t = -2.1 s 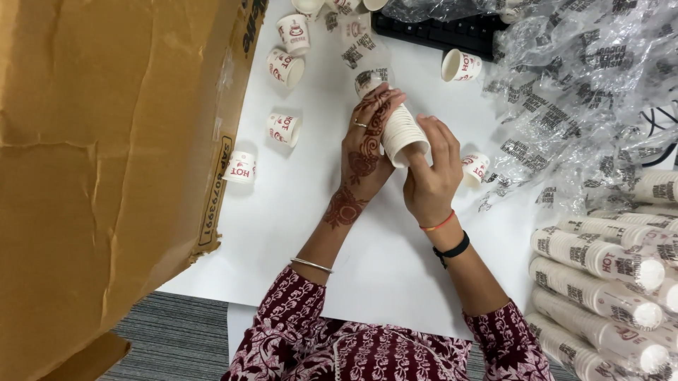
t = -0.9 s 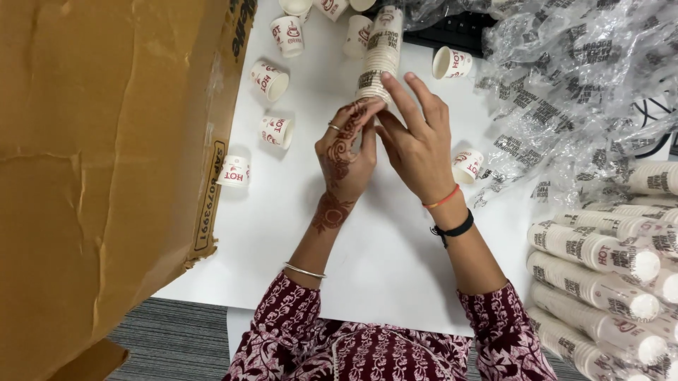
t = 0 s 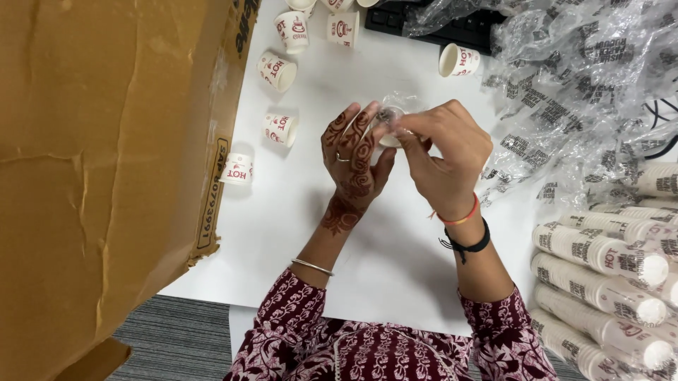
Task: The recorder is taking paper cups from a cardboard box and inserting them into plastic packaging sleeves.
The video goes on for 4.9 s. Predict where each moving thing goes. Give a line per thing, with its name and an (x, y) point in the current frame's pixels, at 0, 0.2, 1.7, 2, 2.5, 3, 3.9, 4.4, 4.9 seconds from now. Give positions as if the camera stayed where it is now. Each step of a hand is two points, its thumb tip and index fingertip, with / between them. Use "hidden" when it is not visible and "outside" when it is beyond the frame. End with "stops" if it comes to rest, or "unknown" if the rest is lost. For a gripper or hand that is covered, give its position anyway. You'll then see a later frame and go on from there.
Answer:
stack of paper cups in plastic sleeve: (388, 127) (395, 132) (407, 148) (406, 147) (403, 149) (407, 155) (409, 152) (390, 152) (384, 149)
left hand: (394, 143)/(383, 123) (402, 147)/(395, 119) (436, 162)/(406, 119) (432, 155)/(407, 118) (436, 160)/(402, 122) (434, 162)/(409, 125) (436, 165)/(407, 122) (387, 120)/(377, 84) (359, 109)/(385, 113)
right hand: (395, 123)/(399, 124) (405, 121)/(432, 85) (444, 147)/(424, 139) (407, 167)/(410, 153) (409, 173)/(419, 163) (413, 183)/(420, 167) (418, 186)/(423, 160) (448, 184)/(412, 132) (404, 178)/(401, 135)

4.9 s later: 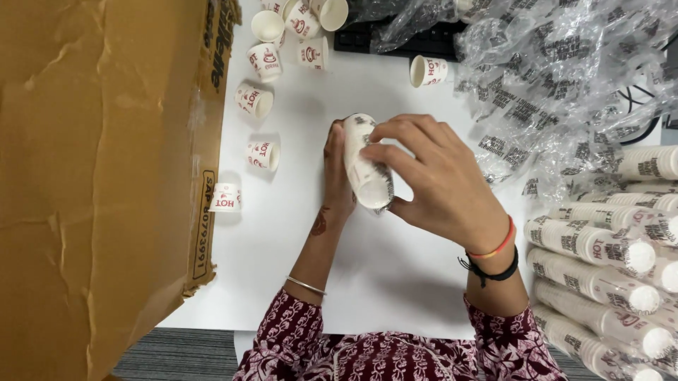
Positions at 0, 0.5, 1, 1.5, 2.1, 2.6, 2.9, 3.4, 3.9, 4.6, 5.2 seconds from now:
stack of paper cups in plastic sleeve: (368, 162) (468, 209) (506, 270) (558, 301) (557, 288) stops
white printed paper cup: hidden (459, 161) (459, 161) (459, 161) (459, 161) (459, 161) (451, 154) (374, 126) (321, 109) (322, 115) (340, 122)
white printed paper cup: (428, 71) (428, 71) (428, 71) (428, 71) (428, 71) (428, 71) (428, 71) (428, 71) (418, 74) (340, 133) (345, 130)
left hand: (334, 129)/(360, 129) (367, 123)/(387, 132) (379, 116)/(394, 126) (386, 118)/(398, 129) (387, 117)/(399, 128) (364, 123)/(383, 132) (364, 123)/(381, 131) (380, 146)/(357, 114) (307, 115)/(297, 95) (308, 121)/(294, 102) (326, 127)/(323, 109)
right hand: (378, 192)/(367, 153) (477, 234)/(506, 185) (560, 318)/(587, 280) (621, 358)/(671, 336) outside (461, 203)/(459, 191) (450, 158)/(448, 149) (404, 91)/(393, 93) (410, 90)/(405, 57) (338, 103)/(332, 113) (347, 105)/(338, 113)

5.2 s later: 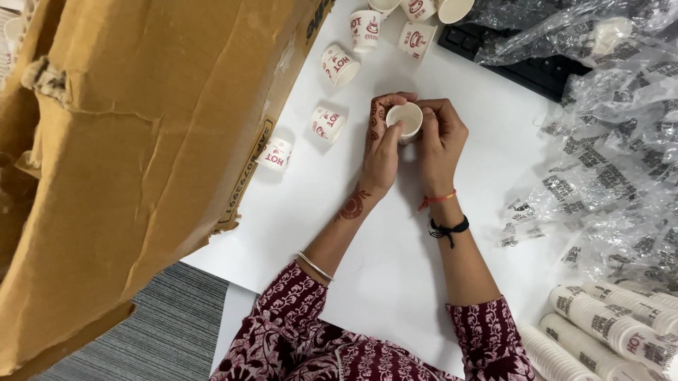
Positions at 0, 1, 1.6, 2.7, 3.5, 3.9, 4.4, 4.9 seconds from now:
white printed paper cup: (404, 121) (389, 109) (380, 112) (389, 114) (384, 112) stops
white printed paper cup: (415, 40) (414, 55) (388, 100) hidden hidden hidden hidden hidden
white printed paper cup: (454, 8) (454, 8) (454, 8) (412, 72) hidden hidden hidden hidden
white printed paper cup: (417, 8) (417, 8) (417, 8) (417, 8) (411, 25) (414, 56) (393, 91) hidden
left hand: (398, 123)/(403, 103) (393, 101)/(386, 81) (407, 108)/(381, 80) (415, 113)/(394, 83) (408, 104)/(390, 76) (406, 103)/(384, 73) stops
right hand: (428, 108)/(415, 112) (425, 68)/(421, 58) (417, 105)/(409, 105) (444, 66)/(445, 60) (424, 62)/(416, 38) (436, 56)/(435, 42) (417, 87)/(401, 88) (429, 17)/outside

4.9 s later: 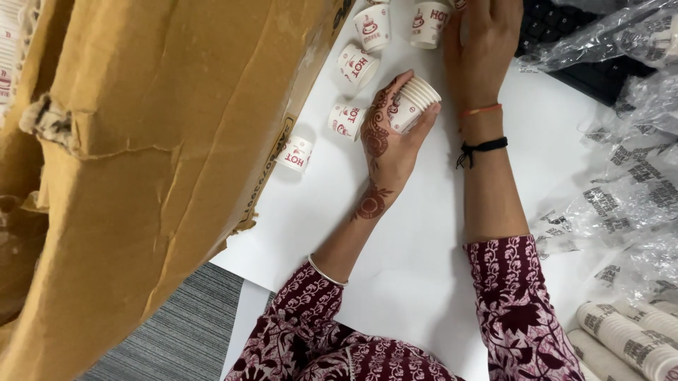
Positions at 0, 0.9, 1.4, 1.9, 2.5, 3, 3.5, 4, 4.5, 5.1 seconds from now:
white printed paper cup: (429, 24) (429, 24) (429, 24) (429, 24) (429, 24) (429, 24) (429, 24) (413, 56) (430, 46) (482, 80)
white printed paper cup: hidden outside outside outside outside outside outside (401, 15) (412, 18) (441, 83)
white printed paper cup: hidden hidden hidden hidden (449, 79) (406, 89) hidden hidden hidden hidden
left hand: (436, 106)/(412, 73) (434, 109)/(415, 73) (432, 100)/(416, 79) (409, 93)/(396, 67) (439, 103)/(422, 78) (420, 97)/(400, 70) (400, 90)/(390, 72) (404, 94)/(393, 70) (408, 94)/(392, 71) (445, 105)/(417, 60)
right hand: (464, 16)/outside (462, 70)/(442, 71) (475, 26)/(464, 16) (456, 0)/outside (495, 63)/(471, 78) (440, 83)/(418, 83) (389, 60)/(405, 8) (412, 65)/(416, 3) (412, 50)/(428, 7) (467, 76)/(446, 61)

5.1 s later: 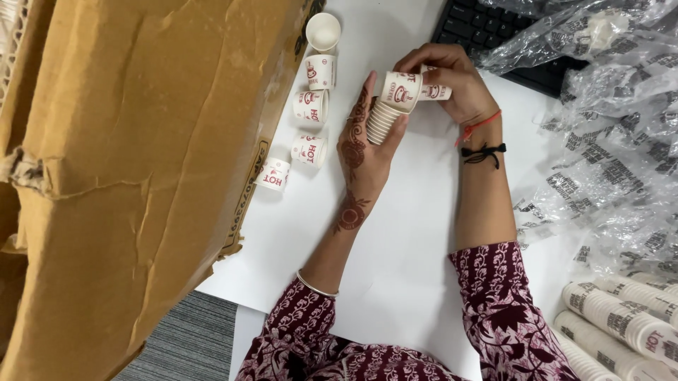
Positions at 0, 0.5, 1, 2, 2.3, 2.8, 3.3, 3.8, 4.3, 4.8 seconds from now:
white printed paper cup: (434, 86) (432, 85) (428, 80) (406, 69) (385, 100) hidden hidden hidden hidden hidden
white printed paper cup: (400, 91) (404, 93) (401, 102) (393, 113) hidden hidden hidden hidden hidden hidden
white printed paper cup: hidden hidden hidden hidden hidden hidden hidden (413, 54) (407, 88) hidden
left hand: (403, 112)/(371, 74) (402, 116)/(378, 94) (409, 118)/(382, 102) (407, 118)/(384, 80) (397, 114)/(355, 76) (390, 110)/(373, 87) (392, 108)/(372, 80) (395, 109)/(368, 74) (413, 117)/(379, 81) (417, 123)/(382, 77)
right hand: (422, 82)/(401, 71) (414, 75)/(405, 67) (421, 71)/(410, 67) (426, 49)/(410, 42) (404, 79)/(383, 77) (413, 24)/outside unknown

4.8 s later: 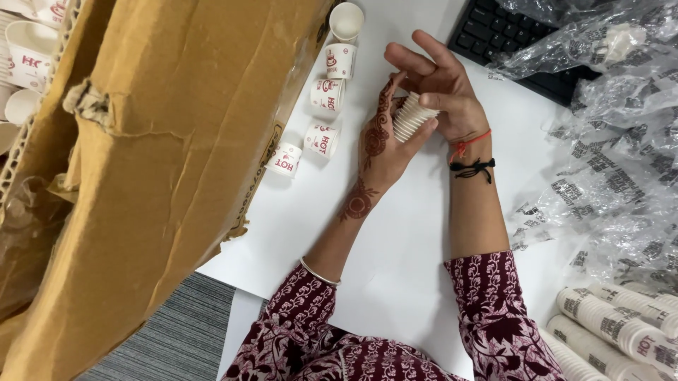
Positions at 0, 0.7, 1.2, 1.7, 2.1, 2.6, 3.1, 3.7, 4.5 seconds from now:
white printed paper cup: (339, 60) (339, 60) (339, 60) (339, 60) (339, 60) (339, 60) (341, 54) (387, 52) (383, 92)
white printed paper cup: (327, 96) (327, 96) (327, 96) (327, 96) (327, 96) (327, 96) (327, 96) (363, 69) (329, 58)
white printed paper cup: (345, 21) (345, 21) (365, 23) (390, 64) (382, 79) (385, 87) hidden hidden hidden
left hand: (435, 120)/(402, 71) (403, 119)/(371, 89) (395, 107)/(369, 80) (396, 102)/(365, 67) (390, 98)/(362, 63) (399, 101)/(377, 73) (413, 128)/(380, 102) (403, 106)/(362, 70) (400, 104)/(369, 74)
right hand: (422, 99)/(417, 39) (359, 65)/(374, 8) (379, 46)/(374, 34) (416, 44)/(411, 61) (408, 56)/(402, 82) (404, 56)/(399, 74) (321, 110)/(323, 49) (389, 40)/(389, 37) (401, 57)/(384, 77)

